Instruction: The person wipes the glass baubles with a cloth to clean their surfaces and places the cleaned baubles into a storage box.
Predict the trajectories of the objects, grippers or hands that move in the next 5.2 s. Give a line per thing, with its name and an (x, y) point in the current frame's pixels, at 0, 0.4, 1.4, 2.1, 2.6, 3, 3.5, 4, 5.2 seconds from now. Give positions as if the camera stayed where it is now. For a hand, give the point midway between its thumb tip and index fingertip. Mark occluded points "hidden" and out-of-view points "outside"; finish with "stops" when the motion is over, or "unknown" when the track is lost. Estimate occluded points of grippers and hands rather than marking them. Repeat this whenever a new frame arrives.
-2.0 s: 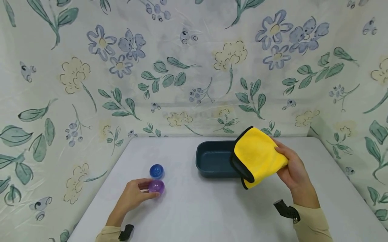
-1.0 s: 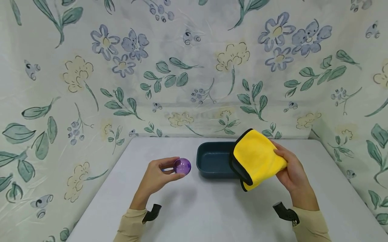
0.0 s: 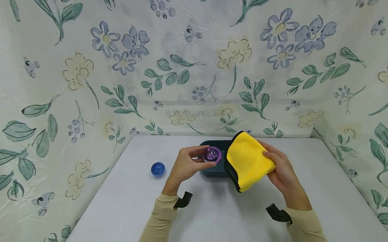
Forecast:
purple glass bauble: (213, 155) (224, 157) (223, 156) (229, 162) (226, 159) (226, 155) (224, 155) (223, 156) (234, 164)
yellow cloth with black trim: (249, 161) (245, 162) (235, 160) (238, 162) (231, 171) (231, 171) (232, 170) (235, 166) (245, 166)
left hand: (202, 155) (213, 155) (214, 155) (221, 161) (217, 158) (217, 154) (215, 152) (214, 155) (225, 164)
right hand: (248, 144) (241, 147) (223, 156) (227, 154) (227, 154) (227, 155) (226, 156) (225, 157) (232, 152)

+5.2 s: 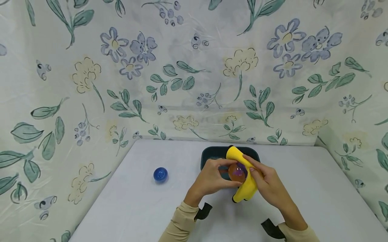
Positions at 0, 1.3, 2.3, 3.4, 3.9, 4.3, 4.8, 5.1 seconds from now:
purple glass bauble: (238, 173) (233, 165) (229, 163) (235, 170) (236, 171) (235, 168) (232, 163) (231, 163)
yellow cloth with black trim: (249, 175) (243, 177) (241, 175) (245, 173) (248, 175) (245, 177) (242, 178) (242, 178)
left hand: (229, 172) (224, 163) (220, 160) (226, 170) (227, 170) (225, 167) (223, 158) (223, 159)

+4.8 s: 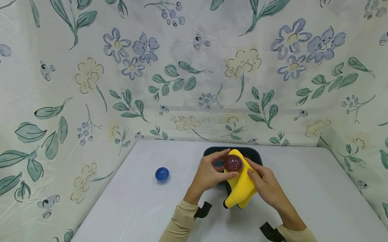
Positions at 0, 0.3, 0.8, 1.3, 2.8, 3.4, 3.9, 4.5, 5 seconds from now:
purple glass bauble: (233, 165) (232, 165) (230, 164) (230, 166) (237, 174) (234, 168) (233, 166) (230, 170) (232, 174)
left hand: (224, 160) (224, 161) (221, 162) (221, 165) (228, 172) (225, 166) (224, 163) (221, 168) (223, 173)
right hand: (235, 163) (234, 163) (233, 164) (232, 166) (236, 164) (234, 165) (235, 165) (232, 169) (230, 170)

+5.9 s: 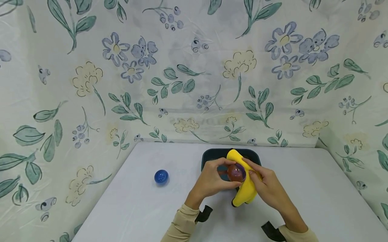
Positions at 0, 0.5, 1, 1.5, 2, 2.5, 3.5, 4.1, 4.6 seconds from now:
purple glass bauble: (236, 173) (234, 169) (233, 168) (232, 168) (230, 165) (228, 164) (236, 174) (234, 171) (231, 167)
yellow cloth with black trim: (248, 179) (243, 181) (244, 181) (243, 180) (240, 183) (241, 181) (247, 178) (245, 182) (242, 183)
left hand: (228, 172) (225, 167) (225, 163) (225, 166) (222, 161) (220, 161) (229, 173) (227, 170) (224, 164)

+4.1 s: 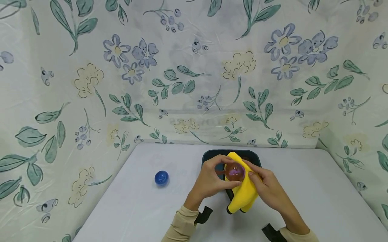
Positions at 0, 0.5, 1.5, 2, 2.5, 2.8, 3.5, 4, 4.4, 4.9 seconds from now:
purple glass bauble: (235, 173) (231, 168) (229, 168) (234, 172) (238, 173) (237, 173) (236, 169) (233, 164) (230, 163) (229, 164)
yellow cloth with black trim: (245, 184) (242, 185) (243, 180) (246, 178) (249, 177) (249, 177) (247, 180) (242, 182) stops
left hand: (227, 172) (224, 165) (221, 166) (227, 171) (231, 171) (231, 171) (228, 166) (224, 159) (222, 158) (221, 160)

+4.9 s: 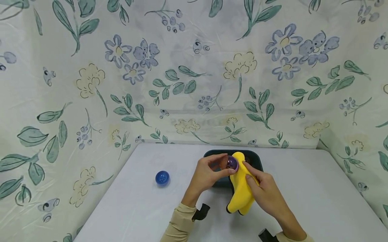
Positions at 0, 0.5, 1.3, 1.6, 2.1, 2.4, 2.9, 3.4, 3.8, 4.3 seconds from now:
purple glass bauble: (229, 165) (231, 169) (238, 175) (237, 173) (233, 166) (233, 166) (231, 167) (236, 171) (239, 177) (239, 175)
yellow cloth with black trim: (242, 184) (244, 178) (249, 180) (247, 183) (242, 185) (243, 185) (244, 183) (247, 177) (251, 180) (249, 184)
left hand: (221, 161) (224, 168) (231, 174) (229, 171) (225, 162) (224, 162) (223, 164) (229, 172) (233, 175) (231, 172)

